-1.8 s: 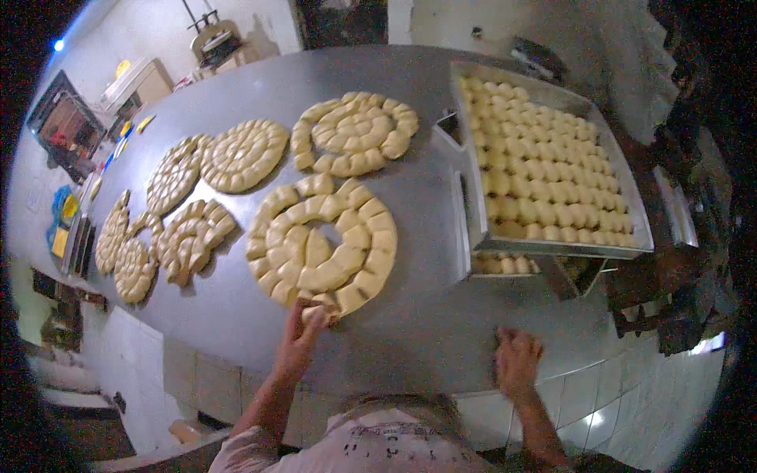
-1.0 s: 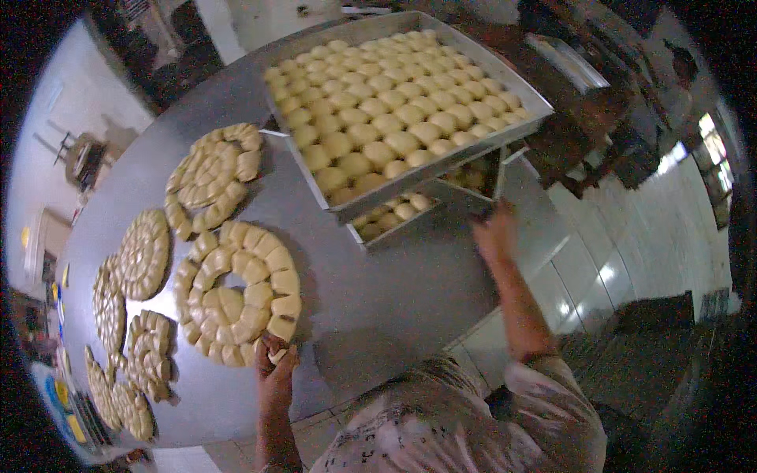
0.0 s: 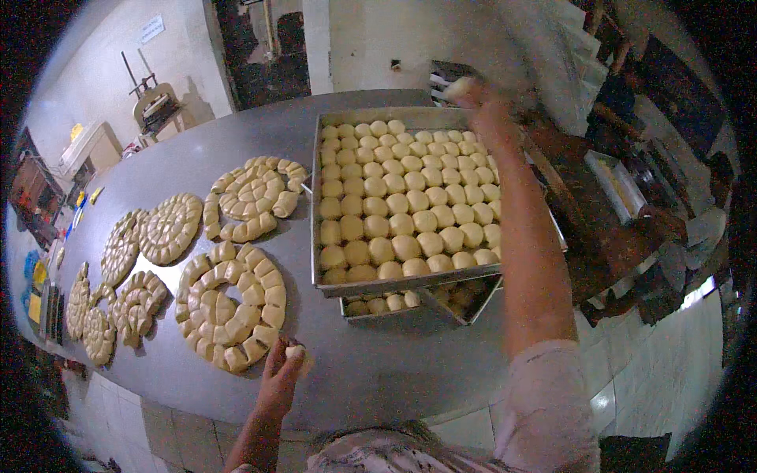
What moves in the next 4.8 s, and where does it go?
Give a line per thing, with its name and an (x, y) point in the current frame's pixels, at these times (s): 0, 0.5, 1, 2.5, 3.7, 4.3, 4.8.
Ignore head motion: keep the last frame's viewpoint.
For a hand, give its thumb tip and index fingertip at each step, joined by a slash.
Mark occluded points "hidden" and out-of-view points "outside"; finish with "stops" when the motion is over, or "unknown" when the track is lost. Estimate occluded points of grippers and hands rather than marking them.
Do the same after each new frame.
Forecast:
small dough piece: (459, 90) hidden hidden (412, 126) hidden hidden hidden
small dough piece: (296, 355) (360, 399) hidden (442, 135) hidden hidden hidden
small dough piece: hidden hidden hidden (285, 371) (406, 368) (501, 255) (582, 98)
small dough piece: hidden hidden hidden (263, 347) (244, 378) (322, 362) (304, 373)
left hand: (299, 356)/(295, 348) (274, 388)/(291, 380) (128, 334)/(114, 342) (275, 350)/(264, 336) (248, 381)/(244, 367) (326, 378)/(316, 357) (312, 369)/(302, 369)
right hand: (468, 94)/(471, 90) (359, 395)/(353, 384) (410, 358)/(424, 346) (439, 111)/(443, 111) (402, 354)/(412, 346) (445, 353)/(454, 342) (569, 107)/(579, 103)

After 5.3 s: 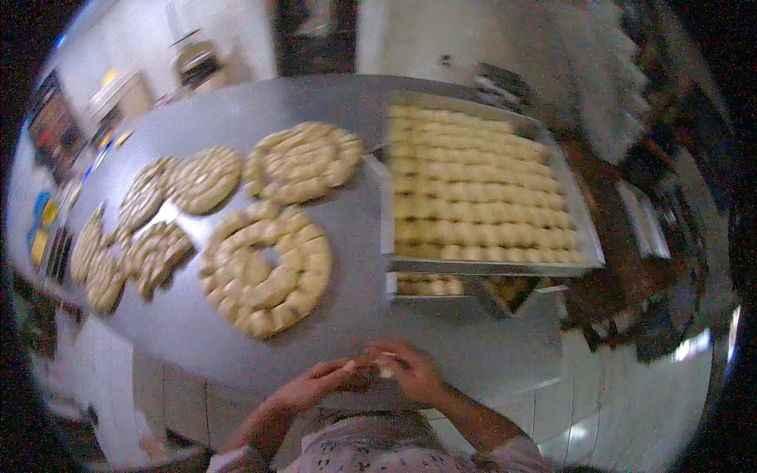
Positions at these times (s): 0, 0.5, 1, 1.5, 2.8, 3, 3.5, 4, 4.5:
small dough piece: (384, 368) (434, 373) (454, 369) (474, 364) hidden hidden hidden hidden hidden
small dough piece: hidden hidden hidden (231, 315) hidden hidden (488, 348) (576, 266) (651, 146)
small dough piece: hidden hidden hidden (211, 305) (271, 338) (265, 356) (269, 347) (347, 336) (340, 337)
left hand: (343, 361)/(358, 357) (150, 295)/(144, 296) (154, 279)/(147, 275) (220, 313)/(215, 290) (276, 338)/(269, 331) (282, 354)/(269, 349) (276, 354)/(274, 343) (352, 347)/(343, 335) (354, 343)/(341, 333)
right hand: (387, 367)/(379, 350) (424, 360)/(436, 349) (475, 329)/(491, 320) (469, 362)/(482, 351) (435, 346)/(445, 326) (420, 343)/(435, 335) (473, 336)/(485, 333) (474, 355)/(484, 346) (619, 157)/(636, 150)

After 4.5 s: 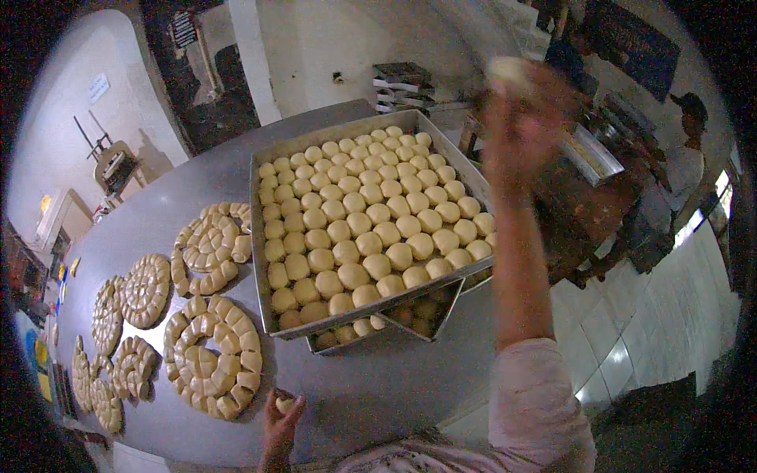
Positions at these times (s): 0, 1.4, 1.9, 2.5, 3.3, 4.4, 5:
small dough piece: (285, 404) (403, 378) (474, 333) (570, 246) hidden hidden hidden
left hand: (298, 405)/(285, 401) (265, 441)/(263, 431) (306, 309)/(309, 289) (392, 155)/(389, 143) (398, 157)/(397, 141) (560, 396)/(559, 375) (505, 443)/(503, 423)
right hand: (471, 112)/(492, 91) (394, 366)/(406, 355) (428, 340)/(434, 333) (575, 250)/(570, 239) (564, 179)/(558, 176) unknown

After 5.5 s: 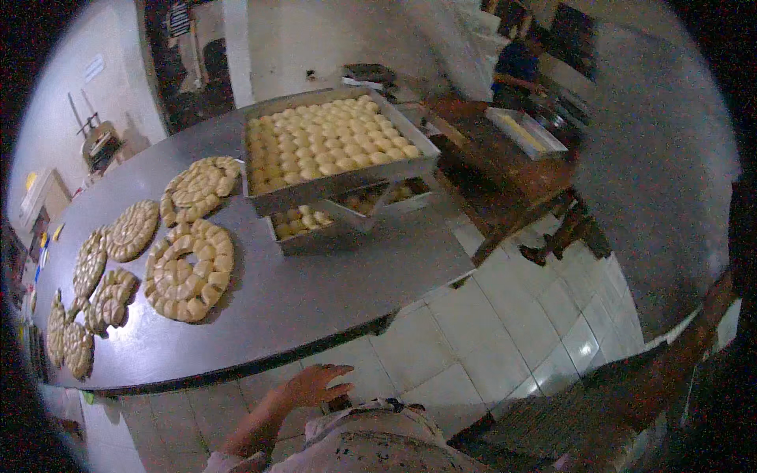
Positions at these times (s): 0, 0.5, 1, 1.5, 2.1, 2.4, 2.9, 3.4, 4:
empty metal baking tray: (656, 177) (371, 25) (341, 125) (346, 141) (350, 132) stops
small dough piece: hidden hidden hidden hidden hidden hidden (144, 302) (336, 294) (371, 295)
left hand: (361, 388)/(362, 368) (273, 328)/(276, 321) (255, 196)/(246, 189) (262, 194)/(257, 187) (144, 331)/(143, 333) (126, 313)/(123, 324) (131, 295)/(128, 296) (272, 266)/(258, 249) (224, 318)/(228, 312)
right hand: (720, 255)/(726, 233) (465, 35)/(473, 21) (398, 113)/(406, 100) (421, 149)/(421, 126) (329, 295)/(315, 280) (316, 297)/(307, 275) (290, 286)/(289, 277) (344, 295)/(343, 277) (374, 294)/(372, 278)

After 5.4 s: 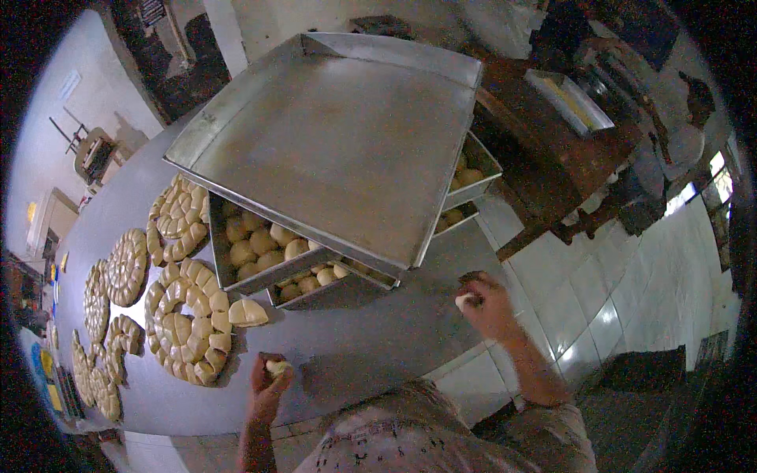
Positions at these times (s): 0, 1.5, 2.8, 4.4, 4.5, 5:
small dough piece: (467, 302) (381, 248) stops
small dough piece: (278, 369) (444, 299) (403, 212) (398, 220) stops
small dough piece: (254, 313) (266, 322) (303, 357) (443, 301) (445, 300) (419, 194)
small dough piece: (238, 312) (251, 329) (280, 366) (295, 361) (285, 363) (275, 370)
left hand: (292, 372)/(281, 365) (260, 338)/(253, 320) (295, 374)/(282, 352) (305, 358)/(291, 356) (301, 359)/(287, 357) (293, 372)/(283, 363)
right hand: (459, 304)/(457, 286) (423, 297)/(437, 285) (401, 203)/(388, 176) (427, 304)/(429, 289) (440, 303)/(440, 288) (417, 168)/(417, 154)

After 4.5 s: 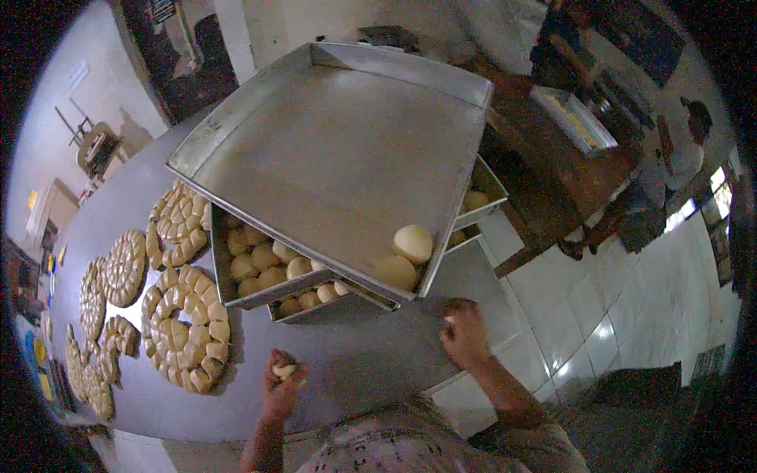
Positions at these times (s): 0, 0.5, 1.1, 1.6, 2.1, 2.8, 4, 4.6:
small dough piece: (450, 319) (435, 220) (426, 211) stops
small dough piece: (286, 372) (282, 374) (426, 356) (446, 338) (465, 319) hidden hidden hidden
small dough piece: hidden hidden hidden hidden hidden hidden (158, 382) (273, 352)
strip of joined dough pieces: hidden hidden hidden hidden hidden hidden (172, 415) (301, 376)
left hand: (303, 369)/(289, 367) (294, 382)/(284, 373) (275, 398)/(296, 393) (301, 371)/(299, 363) (314, 363)/(310, 353) (278, 366)/(275, 356) (156, 386)/(158, 374) (272, 362)/(267, 348)
right hand: (445, 322)/(446, 307) (439, 193)/(438, 178) (414, 352)/(415, 335) (428, 305)/(440, 292) (457, 327)/(462, 308) (473, 222)/(463, 168) (278, 363)/(273, 349) (423, 356)/(428, 338)

